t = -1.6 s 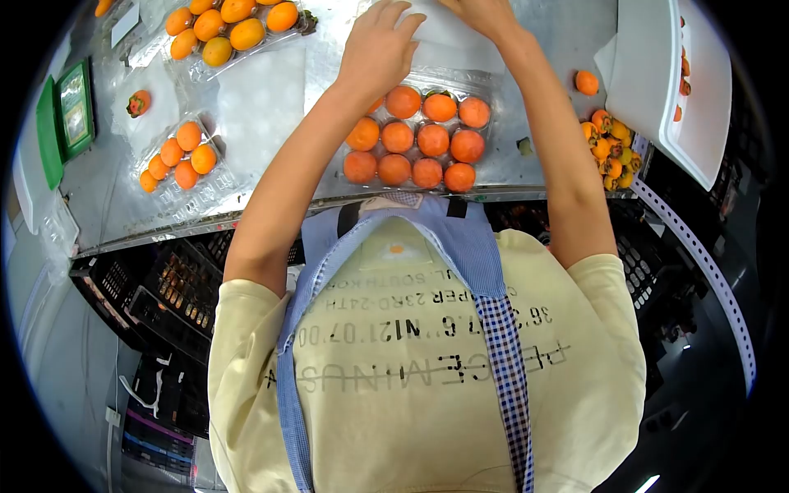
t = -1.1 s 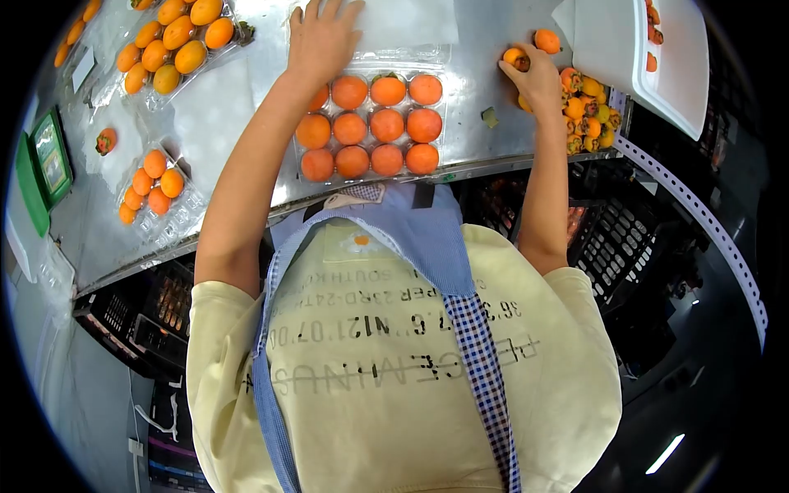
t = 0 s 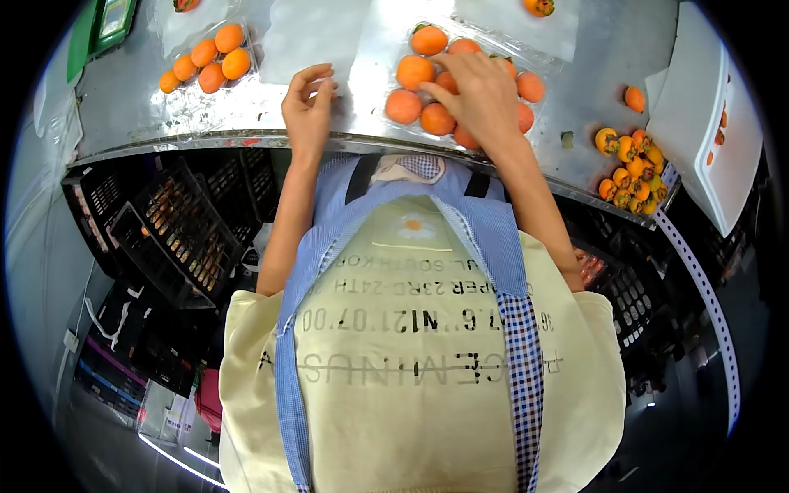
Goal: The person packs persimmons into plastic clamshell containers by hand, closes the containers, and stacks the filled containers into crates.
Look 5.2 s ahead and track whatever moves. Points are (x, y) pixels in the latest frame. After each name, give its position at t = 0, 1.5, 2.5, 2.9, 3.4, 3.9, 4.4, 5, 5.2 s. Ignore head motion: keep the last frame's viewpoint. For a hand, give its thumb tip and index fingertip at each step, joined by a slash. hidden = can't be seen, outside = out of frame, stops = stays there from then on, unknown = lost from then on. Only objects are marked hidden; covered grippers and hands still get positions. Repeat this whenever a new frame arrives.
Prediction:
orange persimmon: (414, 73) (325, 93) (335, 100) (328, 82) (308, 70) (336, 86) hidden hidden hidden
clear plastic clamshell container: (466, 86) (466, 86) (466, 86) (466, 86) (466, 86) (466, 86) (466, 86) (444, 81) (416, 72)
left hand: (328, 82)/(327, 69) (299, 123)/(296, 73) (308, 125)/(309, 78) (293, 113)/(294, 57) (256, 68)/(301, 63) (283, 73)/(327, 86) (368, 78)/(369, 67) (375, 62)/(367, 61) (348, 61)/(342, 61)
right hand: (434, 84)/(444, 63) (293, 118)/(309, 69) (320, 80)/(329, 70) (295, 104)/(317, 65) (296, 104)/(312, 55) (308, 105)/(321, 61) (741, 173)/(739, 175) (524, 89)/(526, 76) (494, 104)/(514, 81)

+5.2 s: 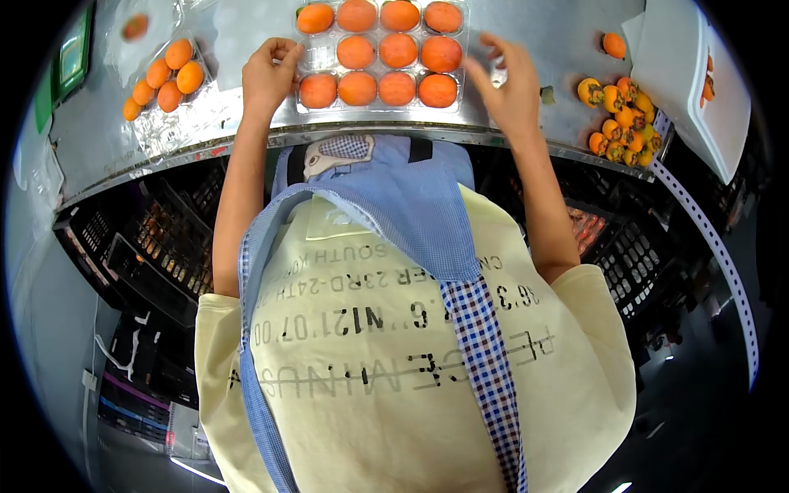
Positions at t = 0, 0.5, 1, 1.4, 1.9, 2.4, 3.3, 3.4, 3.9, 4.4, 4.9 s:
red-orange persimmon: (438, 90) (433, 95) (345, 117) (308, 106) (294, 91) (480, 19) hidden hidden hidden hidden hidden
red-orange persimmon: (318, 90) (318, 90) (318, 90) (318, 90) (318, 90) (318, 90) (271, 111) (269, 111) (258, 94) (733, 107) hidden
left hand: (302, 49)/(297, 50) (282, 77)/(276, 62) (355, 138)/(343, 80) (322, 128)/(318, 77) (329, 106)/(311, 54) (325, 100)/(298, 40) (240, 82)/(236, 62) (240, 85)/(237, 66) (258, 84)/(259, 68) (267, 80)/(269, 67) (281, 76)/(283, 63)
right hand: (466, 65)/(484, 38) (429, 107)/(446, 77) (397, 85)/(362, 87) (359, 75)/(320, 95) (328, 95)/(341, 57) (513, 31)/(508, 7) (318, 114)/(302, 84) (318, 109)/(303, 80) (347, 48)/(329, 55) unknown

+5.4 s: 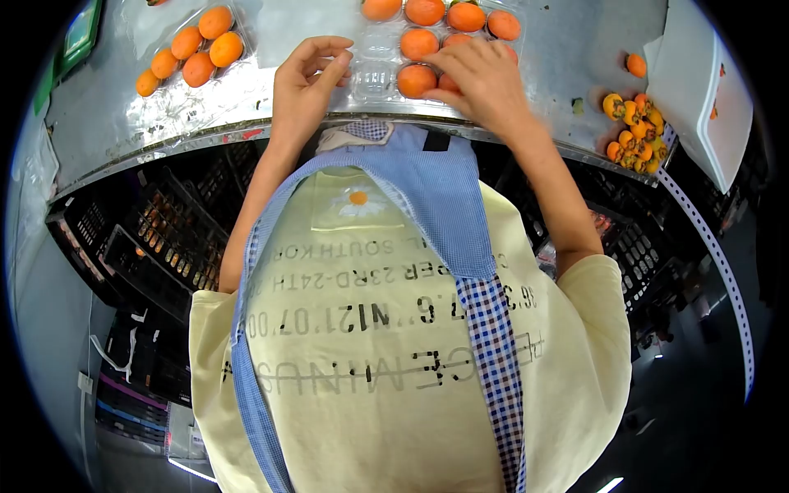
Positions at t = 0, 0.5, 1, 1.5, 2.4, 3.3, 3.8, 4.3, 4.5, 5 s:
red-orange persimmon: (417, 81) (422, 81) (438, 38) (422, 37) (434, 43) (607, 36) hidden hidden hidden hidden
orange persimmon: (381, 6) (381, 6) (381, 6) (381, 6) (381, 6) (381, 6) (392, 2) outside outside outside
left hand: (347, 58)/(349, 47) (353, 61)/(354, 47) (421, 63)/(420, 6) (421, 95)/outside (385, 56)/(397, 13) (402, 37)/(407, 25) (391, 16)/outside (394, 2)/outside outside outside/(387, 10)
right hand: (438, 92)/(433, 53) (426, 98)/(426, 66) (432, 88)/(453, 6) (433, 69)/outside (410, 93)/(441, 5) (633, 47)/(620, 27) (689, 52)/(680, 39) (461, 1)/outside (396, 32)/outside (476, 10)/outside

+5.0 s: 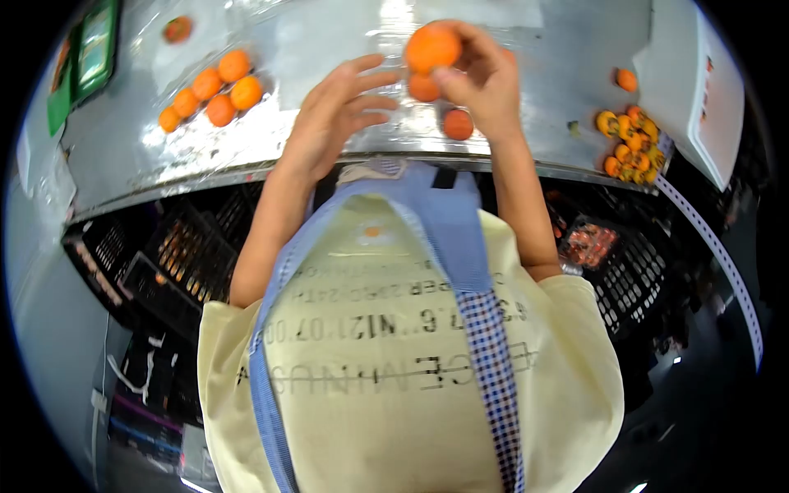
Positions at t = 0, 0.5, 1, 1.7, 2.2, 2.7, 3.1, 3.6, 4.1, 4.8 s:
orange persimmon: (433, 48) (716, 127) hidden hidden hidden hidden hidden hidden hidden hidden
red-orange persimmon: (457, 124) (457, 124) (457, 124) (453, 124) (461, 121) (451, 117) (698, 120) hidden hidden hidden
red-orange persimmon: (423, 52) (423, 52) (423, 52) (423, 52) (423, 52) (423, 52) (423, 52) (423, 52) (420, 52) (396, 77)
left hand: (345, 64)/(382, 66) (366, 88)/(377, 85) (374, 92)/(382, 89) (367, 97)/(376, 91) (434, 128)/(440, 109) (447, 150)/(444, 94) (413, 130)/(413, 100) (411, 126)/(413, 107) (393, 118)/(395, 100) (406, 105)/(385, 49)
right hand: (453, 64)/(461, 23) (713, 122)/(713, 125) (545, 85)/(554, 69) (447, 136)/(461, 109) (457, 145)/(490, 97) (452, 139)/(461, 96) (704, 129)/(698, 114) (480, 53)/(484, 30) (419, 63)/(425, 40) (429, 65)/(392, 69)

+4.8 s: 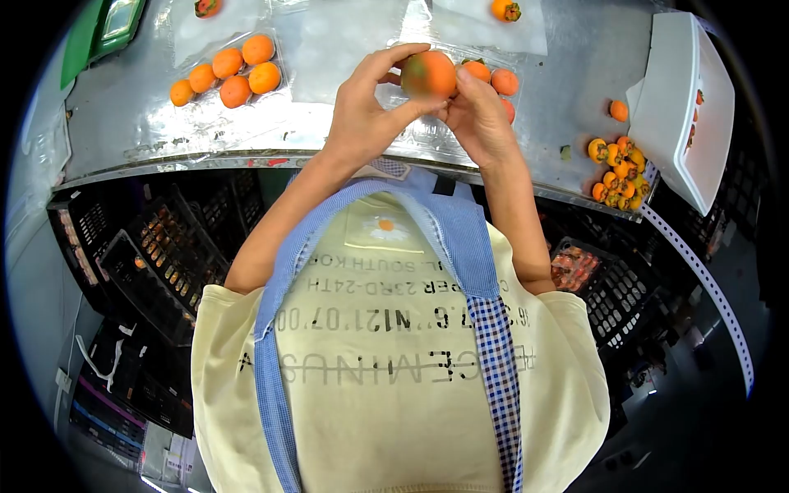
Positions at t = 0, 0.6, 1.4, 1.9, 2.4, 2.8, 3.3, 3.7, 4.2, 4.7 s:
red-orange persimmon: (429, 76) (422, 77) (448, 84) (704, 168) hidden hidden hidden hidden hidden hidden
red-orange persimmon: (505, 110) (505, 110) (505, 110) (505, 110) (506, 115) (510, 118) (432, 99) (420, 103) (422, 101) (414, 94)
left hand: (435, 104)/(424, 49) (422, 97)/(414, 60) (425, 100)/(422, 73) (419, 117)/(415, 104) (420, 117)/(419, 106) (424, 123)/(424, 109) (413, 84)/(441, 87) (409, 80)/(435, 90) (398, 66)/(438, 91) (387, 60)/(440, 90)
right hand: (463, 69)/(423, 70) (453, 76)/(417, 93) (487, 74)/(458, 73) (712, 178)/(702, 151) (512, 127)/(521, 99) (505, 131)/(518, 103) (428, 129)/(450, 68) (414, 126)/(427, 76) (410, 126)/(430, 78) (413, 119)/(432, 73)

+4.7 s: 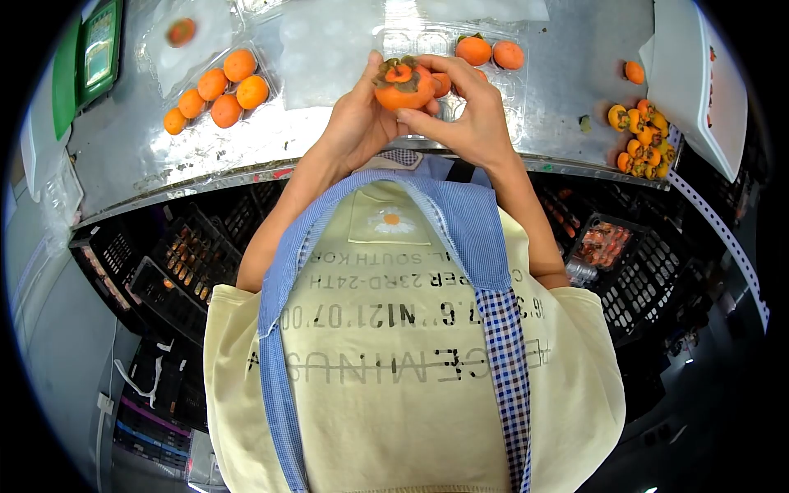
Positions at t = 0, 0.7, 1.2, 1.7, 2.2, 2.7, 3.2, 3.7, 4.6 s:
red-orange persimmon: (508, 55) (508, 55) (508, 54) (502, 67) (456, 71) (448, 80) (521, 58) hidden hidden
left hand: (368, 54)/(434, 77) (392, 63)/(422, 72) (403, 73)/(424, 77) (446, 88)/(445, 56) (455, 88)/(448, 54) (452, 100)/(446, 57) (463, 97)/(446, 47) (414, 81)/(407, 48) (420, 90)/(422, 66)
right hand: (407, 115)/(420, 60) (697, 74)/(687, 62) (505, 66)/(514, 44) (527, 58)/(499, 54) (491, 66)/(454, 81) (450, 92)/(450, 70) (557, 60)/(520, 50) (611, 54)/(608, 35) (479, 62)/(489, 40)

